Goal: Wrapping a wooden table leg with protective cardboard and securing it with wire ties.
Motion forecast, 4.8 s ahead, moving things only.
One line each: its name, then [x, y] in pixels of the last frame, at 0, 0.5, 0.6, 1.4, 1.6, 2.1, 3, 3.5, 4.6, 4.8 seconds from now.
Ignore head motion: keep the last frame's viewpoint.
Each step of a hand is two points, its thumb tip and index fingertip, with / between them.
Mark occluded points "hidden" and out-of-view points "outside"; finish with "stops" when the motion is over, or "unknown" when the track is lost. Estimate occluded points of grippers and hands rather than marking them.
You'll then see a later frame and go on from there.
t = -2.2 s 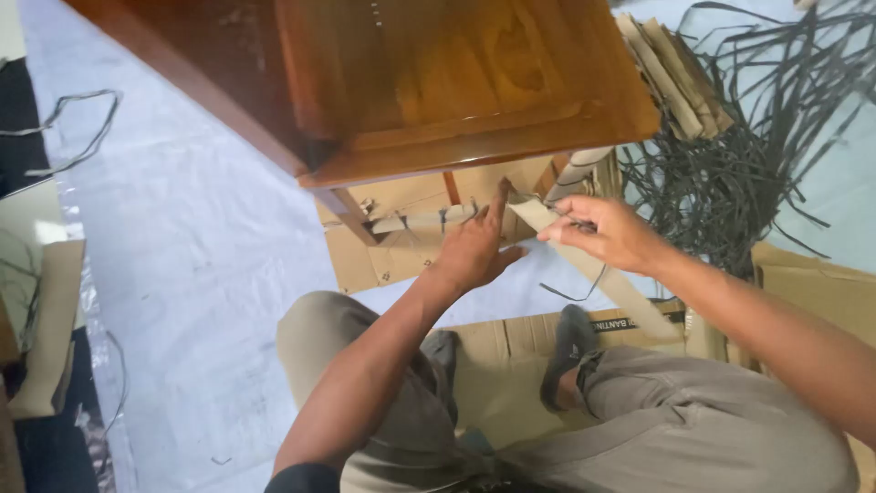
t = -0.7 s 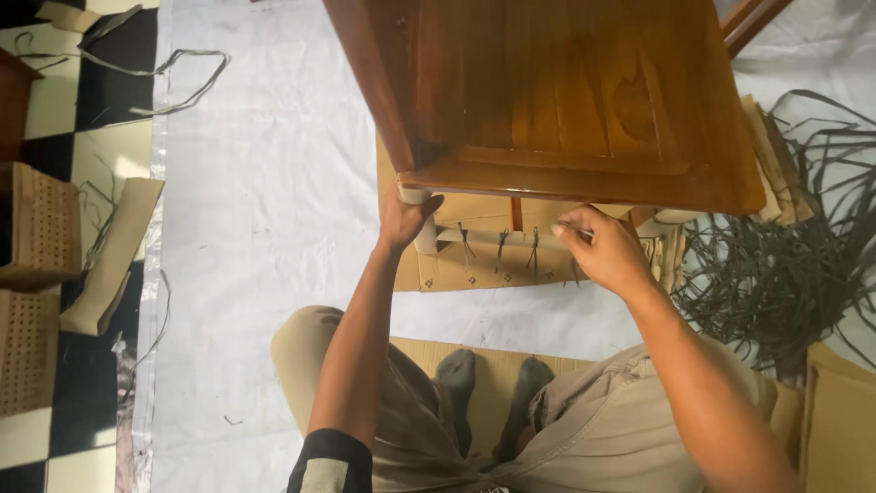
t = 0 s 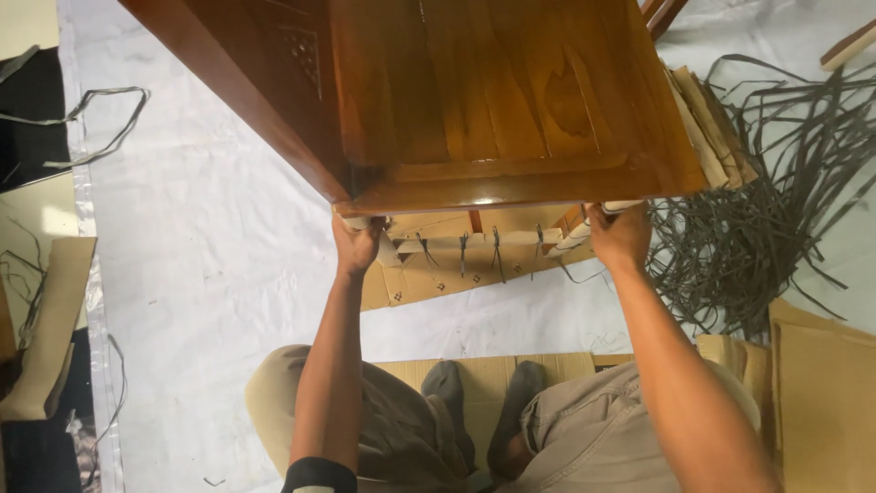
varnished wooden chair: [445, 107] [436, 85] [444, 83] [520, 103] [507, 98] [517, 105] stops
cardboard wrapping strip: [375, 241] [370, 216] [378, 220] [465, 265] [458, 267] [464, 264] [463, 259] [463, 258] [464, 271] [462, 268]
thin black tie: [586, 274] [588, 240] [594, 238] [566, 242] [558, 243] [536, 246] [494, 236] [476, 256] [444, 248] [445, 246]
flat cardboard sheet: [472, 223] [459, 199] [463, 199] [448, 196] [436, 196] stops
left hand: [385, 221]/[375, 199] [374, 193]/[356, 168] [380, 196]/[369, 177] [480, 238]/[464, 232] [489, 237]/[462, 232] [497, 236]/[466, 222] [488, 240]/[463, 224] [477, 262]/[463, 204] [445, 250]/[446, 249] [449, 251]/[447, 250]
right hand: [586, 206]/[629, 204] [580, 174]/[627, 171] [586, 171]/[633, 165] [653, 135]/[679, 133] [640, 144]/[668, 136] [523, 225]/[512, 231] [486, 236]/[485, 229] [453, 257]/[460, 235] [453, 248]/[489, 234] [464, 249]/[491, 241]

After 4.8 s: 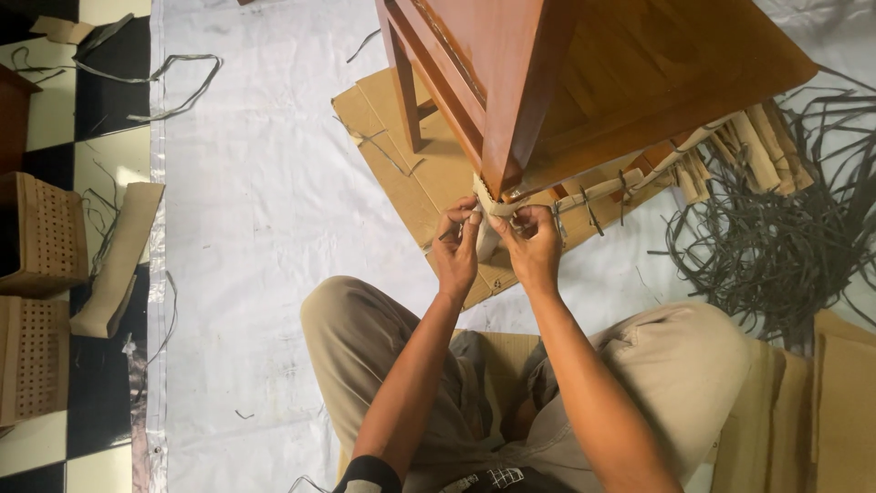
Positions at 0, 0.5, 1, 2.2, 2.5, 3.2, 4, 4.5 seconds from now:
thin black tie: [474, 214] [486, 220] [487, 239] [486, 228] [490, 233] [491, 237] [494, 245] [492, 236]
left hand: [477, 215]/[476, 215] [487, 229]/[486, 232] [484, 244]/[482, 242] [483, 240]/[484, 232] [488, 236]/[488, 233] [482, 220]/[483, 218] [491, 235]/[490, 236] [488, 238]/[488, 239]
right hand: [491, 220]/[516, 216] [493, 224]/[505, 215] [489, 252]/[487, 252] [486, 240]/[486, 242] [495, 254]/[496, 262] [505, 274]/[503, 276] [500, 266]/[507, 251] [499, 242]/[498, 241]

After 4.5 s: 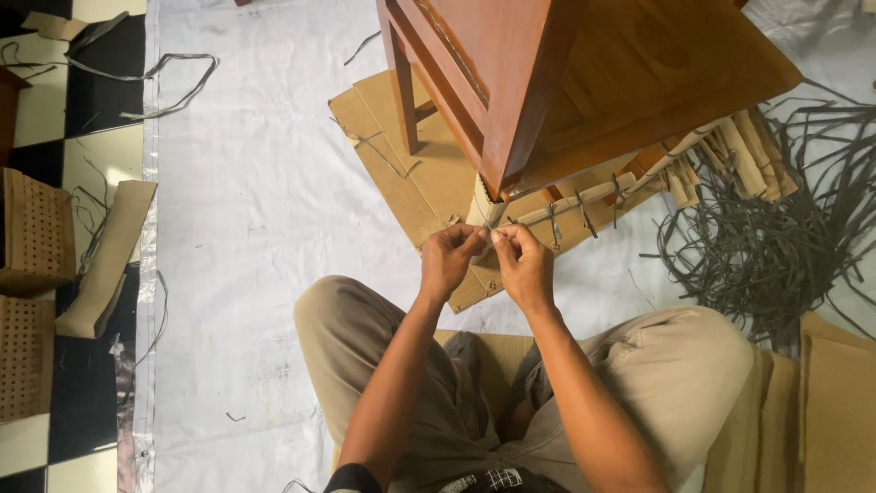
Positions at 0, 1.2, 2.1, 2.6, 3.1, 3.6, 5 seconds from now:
left hand: [485, 234]/[485, 235] [476, 223]/[480, 227] [471, 226]/[468, 223] [469, 212]/[463, 218] [473, 241]/[476, 237] [479, 228]/[475, 231] [477, 223]/[480, 225]
right hand: [496, 239]/[495, 238] [490, 232]/[490, 235] [498, 230]/[497, 225] [509, 226]/[503, 226] [498, 228]/[488, 221] [483, 228]/[477, 221] [486, 225]/[484, 223]

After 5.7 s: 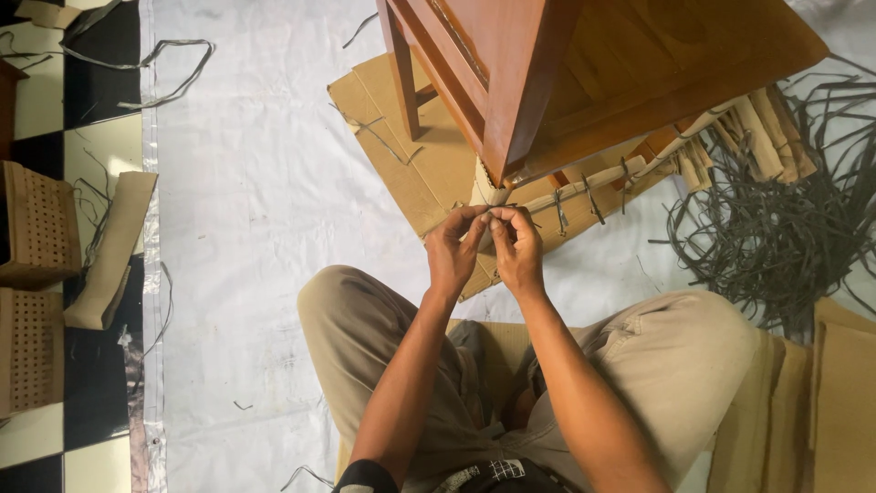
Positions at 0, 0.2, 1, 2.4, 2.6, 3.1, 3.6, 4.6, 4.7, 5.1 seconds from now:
thin black tie: [490, 207] [491, 209] [487, 213] [483, 189] stops
thin black tie: hidden hidden hidden hidden hidden [668, 252] [560, 259] [512, 195] [507, 192] [486, 205]
left hand: [485, 218]/[485, 208] [485, 213]/[486, 211] [479, 198]/[479, 201] [527, 298]/[520, 291] [531, 322]/[528, 313] [535, 317]/[531, 311] [523, 283]/[517, 280] [459, 183]/[453, 138] [462, 187]/[466, 159] [457, 207]/[457, 199]
right hand: [491, 221]/[488, 216] [491, 221]/[492, 218] [487, 230]/[487, 233] [586, 258]/[588, 257] [625, 266]/[634, 264] [658, 270]/[665, 264] [560, 263]/[556, 260] [508, 186]/[503, 180] [508, 192]/[503, 185] [515, 207]/[516, 202]

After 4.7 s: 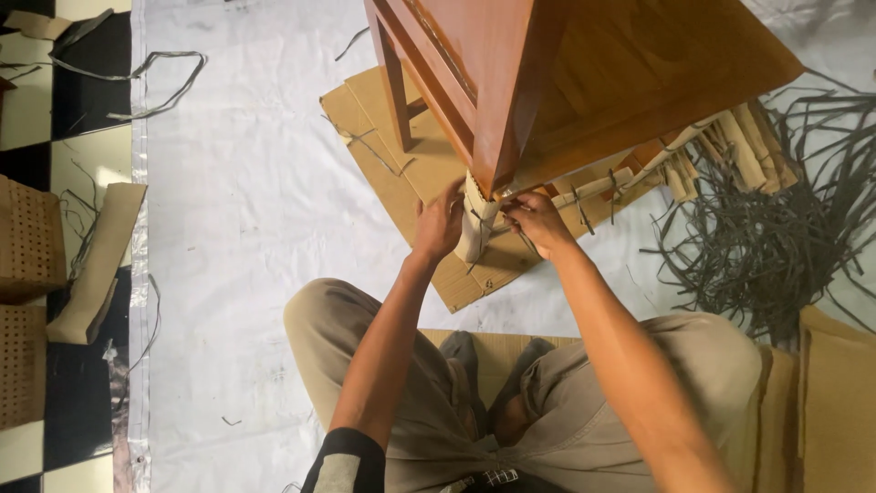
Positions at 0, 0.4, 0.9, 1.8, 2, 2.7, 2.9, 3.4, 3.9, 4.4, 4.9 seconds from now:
thin black tie: [504, 210] [482, 224] [483, 252] [476, 253] [475, 254] [472, 255] [469, 253] [468, 248] [474, 239] stops
left hand: [459, 206]/[464, 179] [455, 225]/[454, 217] [469, 246]/[467, 251] [476, 263]/[469, 260] [480, 271]/[466, 265] [470, 256]/[475, 264] [464, 254]/[471, 265] [460, 253]/[467, 262] [466, 234]/[473, 239] [471, 240]/[473, 239] [464, 245]/[463, 241]
right hand: [504, 210]/[500, 203] [512, 225]/[512, 221] [490, 255]/[490, 255] [478, 252]/[479, 253] [479, 252]/[480, 252] [476, 253]/[479, 251] [475, 254]/[482, 253] [481, 253]/[470, 244] [477, 245]/[476, 244] [480, 247]/[476, 242] [486, 245]/[482, 237]

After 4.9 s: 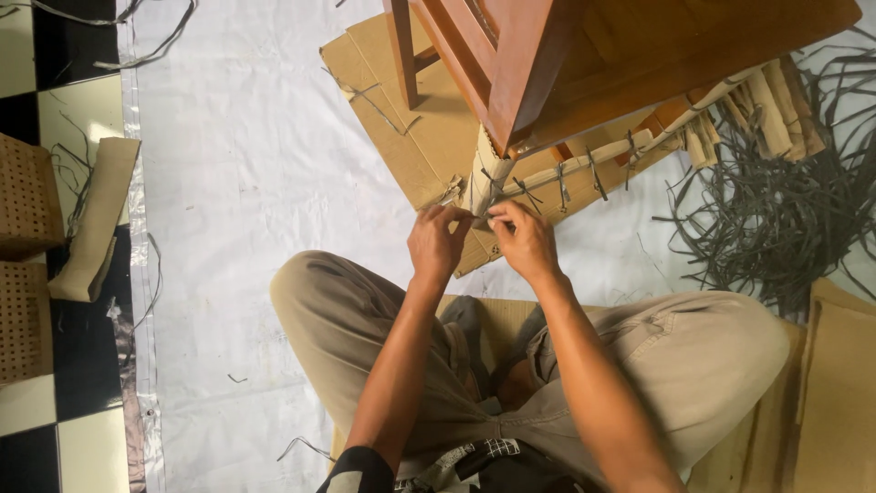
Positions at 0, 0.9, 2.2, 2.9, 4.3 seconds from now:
thin black tie: [480, 219] [483, 201] stops
left hand: [469, 221]/[468, 218] [445, 204]/[444, 204] [459, 199]/[476, 208] [478, 206]/[479, 208] [480, 208]/[480, 201]
right hand: [494, 223]/[490, 214] [518, 217]/[514, 213] [487, 218]/[480, 210] [485, 212]/[488, 211] [484, 213]/[480, 205]

